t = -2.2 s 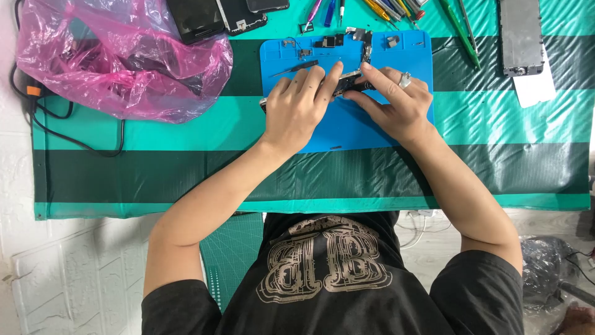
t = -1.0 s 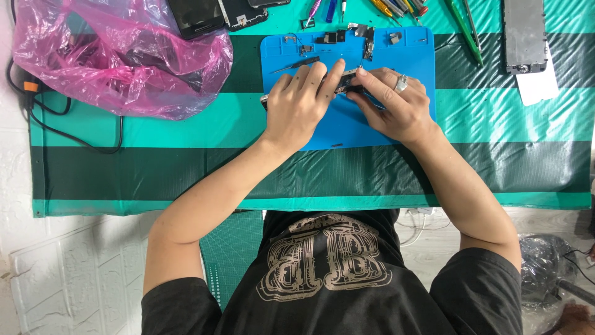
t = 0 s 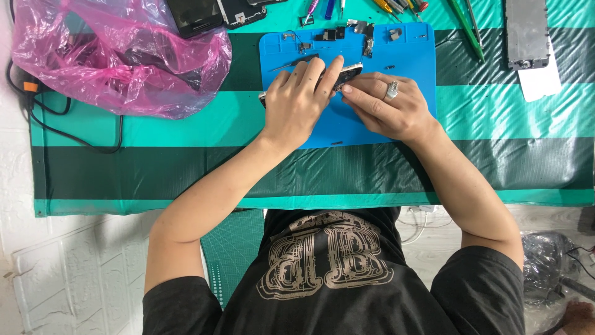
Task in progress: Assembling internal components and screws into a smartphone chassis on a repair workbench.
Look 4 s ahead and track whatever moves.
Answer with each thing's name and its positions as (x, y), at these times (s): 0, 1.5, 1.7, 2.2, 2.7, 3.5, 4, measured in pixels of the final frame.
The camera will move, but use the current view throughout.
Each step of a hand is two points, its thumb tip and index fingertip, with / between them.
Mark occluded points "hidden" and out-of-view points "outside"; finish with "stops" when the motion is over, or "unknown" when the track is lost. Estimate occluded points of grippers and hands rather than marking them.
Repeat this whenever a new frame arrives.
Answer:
left hand: (331, 75)/(338, 58) (329, 76)/(338, 56) (332, 75)/(339, 56) (332, 74)/(339, 56) (338, 78)/(341, 57) (341, 80)/(341, 59) (342, 84)/(341, 59)
right hand: (348, 97)/(344, 88) (346, 98)/(346, 87) (346, 95)/(348, 80) (347, 89)/(353, 68) (347, 85)/(355, 66) (354, 85)/(342, 69) (353, 87)/(341, 71)

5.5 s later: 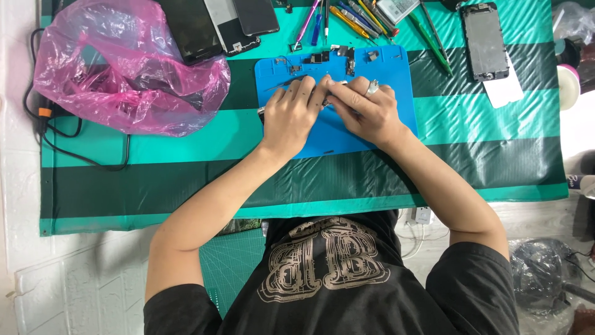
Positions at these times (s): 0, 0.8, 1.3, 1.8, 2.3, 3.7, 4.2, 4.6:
open smartphone chassis: (308, 100) (306, 103) (307, 101) (308, 96) (308, 96) (308, 99) (306, 114) (306, 113)
black precision screwdriver: hidden hidden hidden (430, 32) (426, 33) (427, 37) (390, 64) (379, 69)
left hand: (327, 96)/(327, 77) (328, 95)/(328, 76) (328, 98)/(325, 77) (322, 107)/(321, 72) (322, 108)/(322, 72) (336, 100)/(329, 75) (339, 106)/(337, 99) (344, 107)/(342, 93)
right hand: (335, 96)/(327, 81) (337, 94)/(331, 78) (341, 99)/(340, 87) (445, 15)/(452, 1) (433, 20)/(438, 17) (436, 19)/(442, 5) (404, 46)/(412, 22) (391, 53)/(400, 29)

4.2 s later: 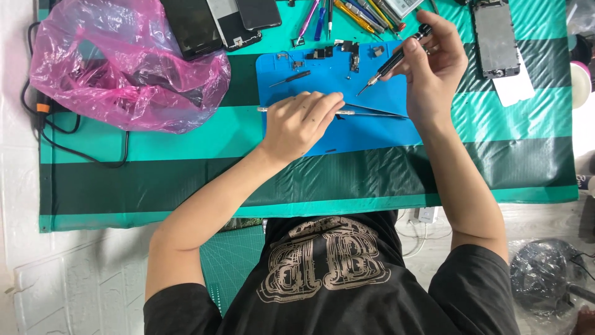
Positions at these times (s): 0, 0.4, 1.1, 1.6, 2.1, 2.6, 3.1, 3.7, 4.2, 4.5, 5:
black precision screwdriver: (395, 60) (384, 65) (380, 68) stops
right hand: (411, 40)/(420, 15) (397, 48)/(406, 23) (390, 52)/(399, 27) (389, 52)/(397, 28) (388, 53)/(398, 32) (388, 53)/(400, 37) (387, 55)/(401, 43) (390, 55)/(405, 39) stops

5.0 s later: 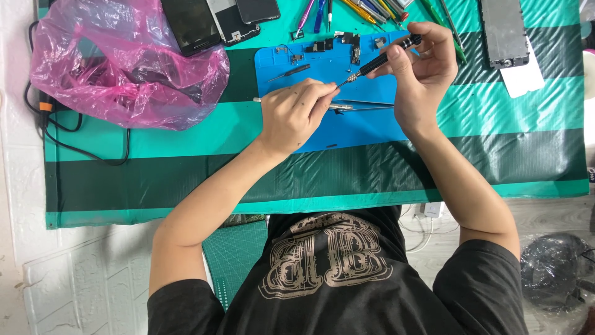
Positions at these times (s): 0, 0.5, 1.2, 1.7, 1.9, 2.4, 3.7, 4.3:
black precision screwdriver: (379, 61) (381, 60) (380, 61) (381, 60) (381, 60) (380, 60) (380, 60) (419, 44)
left hand: (337, 91)/(331, 88) (339, 90)/(335, 77) (337, 90)/(334, 85) (337, 92)/(335, 82) (338, 91)/(334, 83) (337, 91)/(334, 84) (339, 91)/(335, 82) (315, 91)/(328, 87)
right hand: (392, 46)/(409, 29) (396, 44)/(413, 28) (393, 44)/(410, 28) (394, 46)/(412, 28) (395, 45)/(411, 28) (392, 45)/(408, 28) (392, 44)/(408, 29) (441, 26)/(456, 5)

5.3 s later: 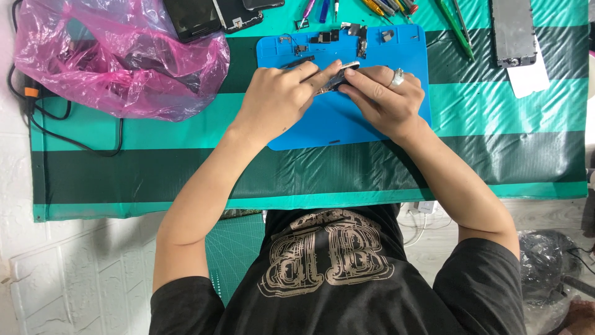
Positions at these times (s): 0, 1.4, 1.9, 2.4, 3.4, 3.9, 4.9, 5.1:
left hand: (310, 80)/(339, 61) (308, 78)/(340, 63) (309, 79)/(341, 63) (311, 78)/(337, 64) (326, 82)/(337, 53) (322, 84)/(336, 55) (310, 80)/(332, 52) (322, 82)/(328, 51)
right hand: (341, 84)/(348, 75) (339, 85)/(340, 73) (339, 84)/(340, 72) (346, 77)/(338, 66) (346, 81)/(334, 77) (334, 84)/(339, 71) (337, 78)/(335, 67) (327, 79)/(335, 63)

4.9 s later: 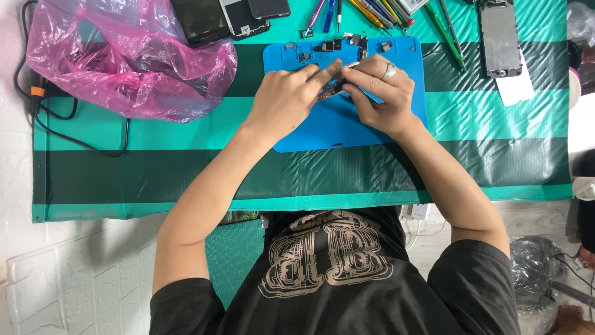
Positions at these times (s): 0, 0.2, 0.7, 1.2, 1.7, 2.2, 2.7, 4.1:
left hand: (316, 85)/(338, 59) (328, 88)/(335, 58) (330, 88)/(334, 61) (332, 91)/(333, 63) (331, 89)/(334, 64) (321, 85)/(331, 63) stops
right hand: (344, 83)/(343, 72) (335, 84)/(344, 68) (336, 83)/(346, 69) (335, 87)/(340, 75) (334, 89)/(341, 77) (346, 80)/(343, 70) (341, 83)/(337, 76) (346, 76)/(347, 64)

